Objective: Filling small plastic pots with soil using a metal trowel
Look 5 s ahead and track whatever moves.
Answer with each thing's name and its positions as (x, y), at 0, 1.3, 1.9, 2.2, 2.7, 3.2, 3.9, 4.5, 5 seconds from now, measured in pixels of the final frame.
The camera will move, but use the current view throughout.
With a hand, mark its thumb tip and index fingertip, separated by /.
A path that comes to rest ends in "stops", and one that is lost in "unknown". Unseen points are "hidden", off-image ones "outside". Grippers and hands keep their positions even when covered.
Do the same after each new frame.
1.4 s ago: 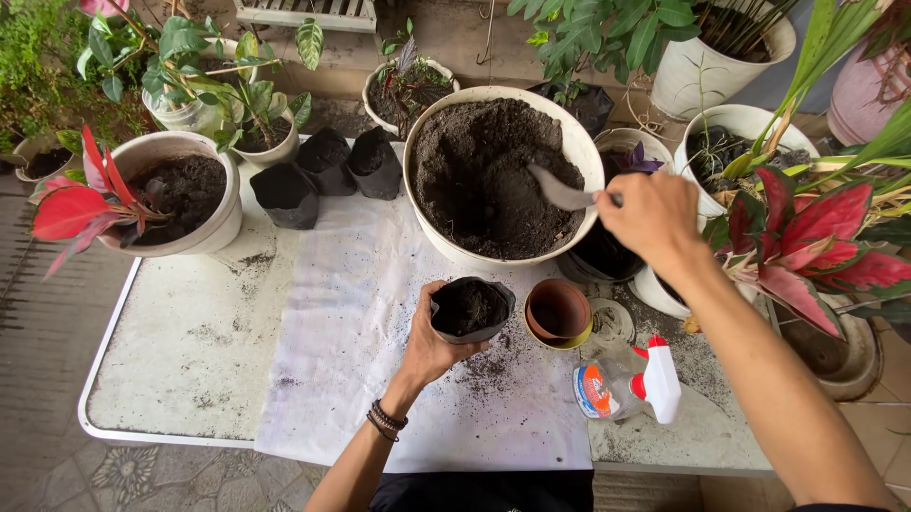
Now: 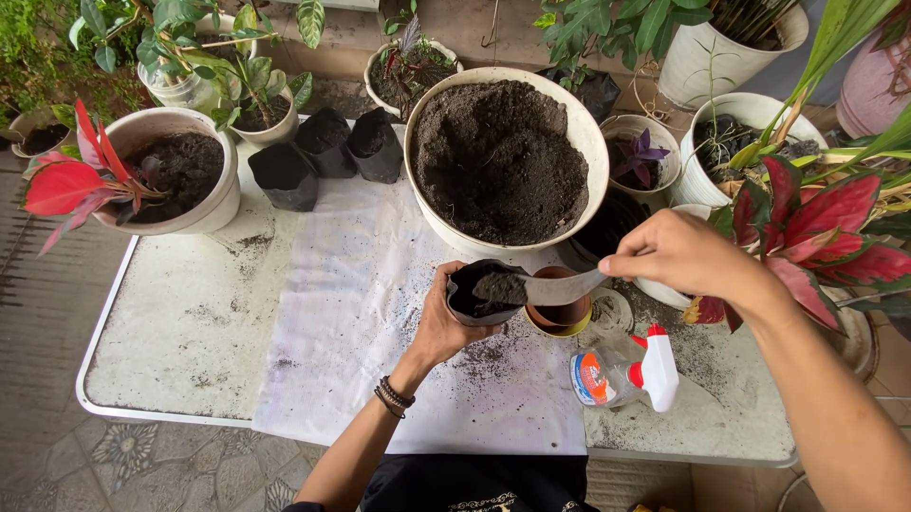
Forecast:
metal trowel: (552, 290) (512, 308) (513, 303) (515, 308) (518, 305) (502, 302) (514, 312) (494, 308) (510, 309)
left hand: (501, 332)/(469, 270) (455, 303)/(454, 286) (446, 304)/(445, 281) (449, 295)/(451, 276) (470, 334)/(477, 334) (471, 335)/(473, 329) (463, 332)/(470, 322) (460, 330)/(469, 331) (461, 333)/(465, 331)
right hand: (597, 270)/(646, 286) (534, 292)/(554, 291) (532, 285)/(546, 274) (535, 291)/(551, 279) (531, 283)/(546, 278) (519, 283)/(534, 279) (532, 294)/(552, 279) (506, 288)/(528, 278) (531, 288)/(552, 276)

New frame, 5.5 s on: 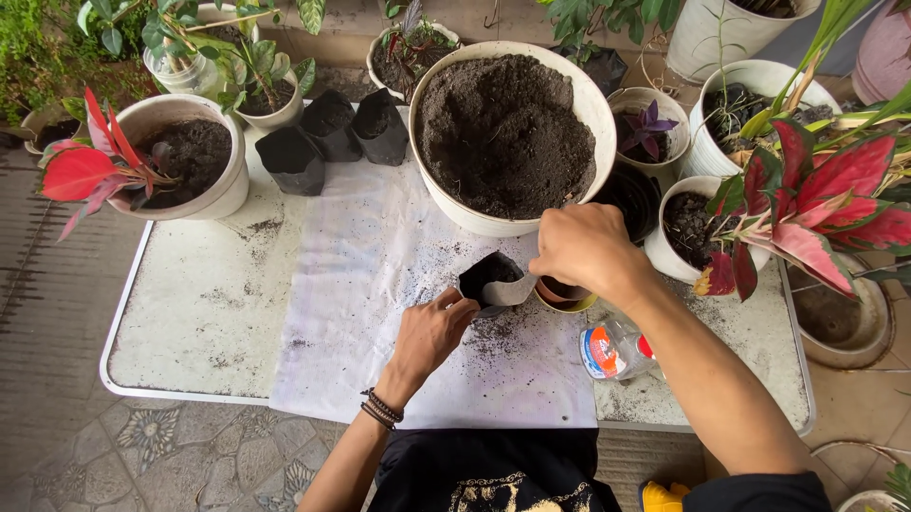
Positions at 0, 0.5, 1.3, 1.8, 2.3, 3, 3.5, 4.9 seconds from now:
metal trowel: (515, 292) (530, 278) (521, 283) (601, 205) (543, 180) (549, 190) stops
left hand: (471, 310)/(477, 310) (478, 310)/(482, 313) (471, 322)/(473, 299) (484, 344)/(433, 279) (505, 328)/(459, 250) (476, 347)/(471, 260) (485, 341)/(488, 268) (472, 336)/(479, 259)
right hand: (537, 270)/(557, 268) (552, 255)/(568, 244) (537, 267)/(552, 254) (651, 188)/(662, 204) (575, 179)/(577, 189) (498, 346)/(526, 300) (482, 327)/(514, 269) (488, 326)/(496, 265)

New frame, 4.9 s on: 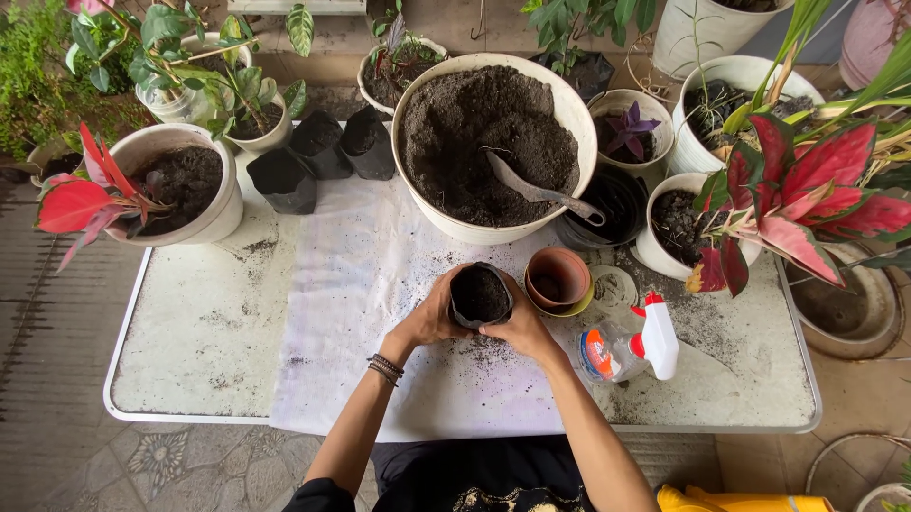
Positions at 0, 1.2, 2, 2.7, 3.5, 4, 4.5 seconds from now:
left hand: (469, 341)/(472, 264) (473, 340)/(465, 260) (479, 337)/(463, 257) (483, 340)/(470, 264) (484, 333)/(462, 272) (417, 324)/(420, 344) (450, 324)/(452, 321)
right hand: (485, 331)/(490, 269) (477, 338)/(493, 268) (476, 334)/(493, 261) (481, 330)/(500, 261) (488, 333)/(509, 269) (552, 368)/(549, 377) (639, 417)/(632, 419)

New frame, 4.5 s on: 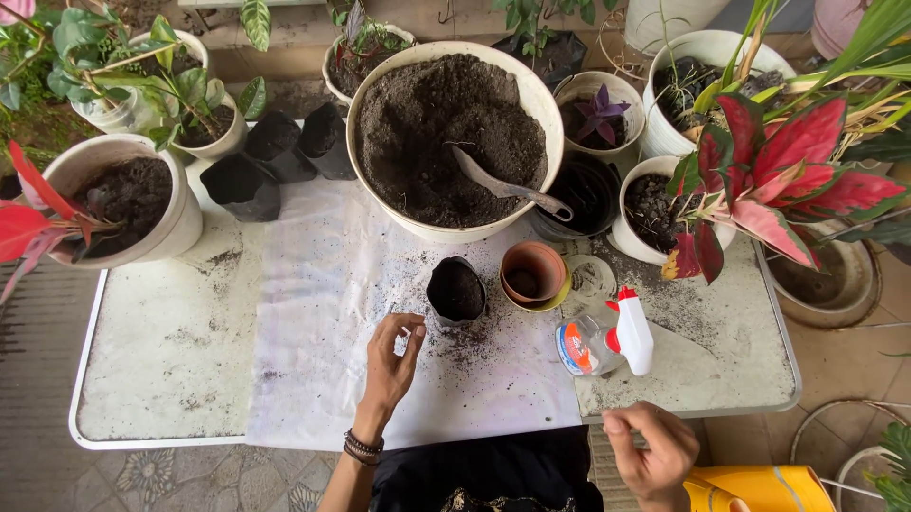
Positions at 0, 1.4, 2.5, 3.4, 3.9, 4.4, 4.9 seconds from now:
small terracotta-colored pot: (532, 272) (508, 349) (500, 357) stops
right hand: (615, 418)/(607, 419) (522, 344)/(518, 324) (522, 269)/(519, 265) (455, 279)/(449, 280) (460, 286)/(453, 286) stops

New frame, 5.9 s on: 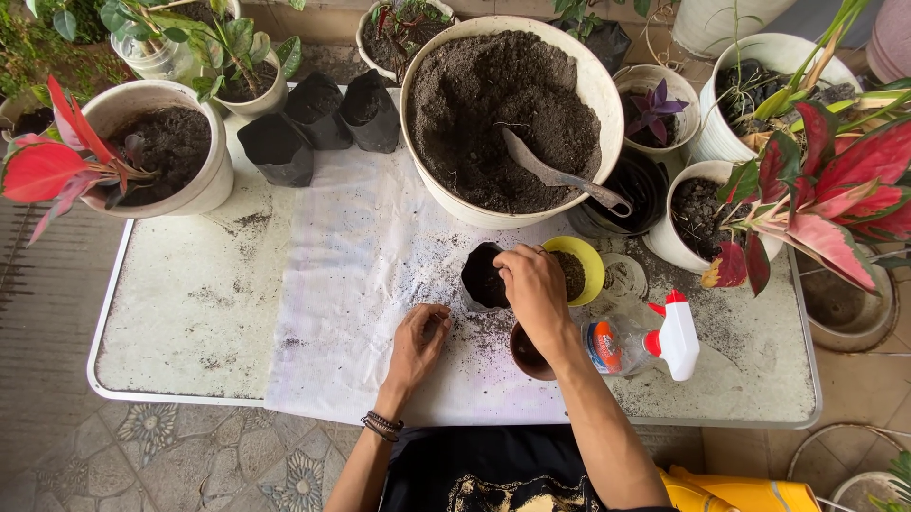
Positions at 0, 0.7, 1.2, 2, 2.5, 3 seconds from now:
clear spray bottle with white and red trigger: (641, 343) (641, 343) (641, 343) (630, 341) (608, 336) (573, 335)
left hand: (448, 320)/(450, 313) (448, 319)/(449, 313) (448, 321)/(449, 313) (484, 318)/(460, 263) stops
right hand: (503, 274)/(494, 270) (499, 287)/(491, 286) (508, 289)/(497, 286) (630, 339)/(660, 306) (579, 319)/(572, 306) (529, 315)/(545, 326)

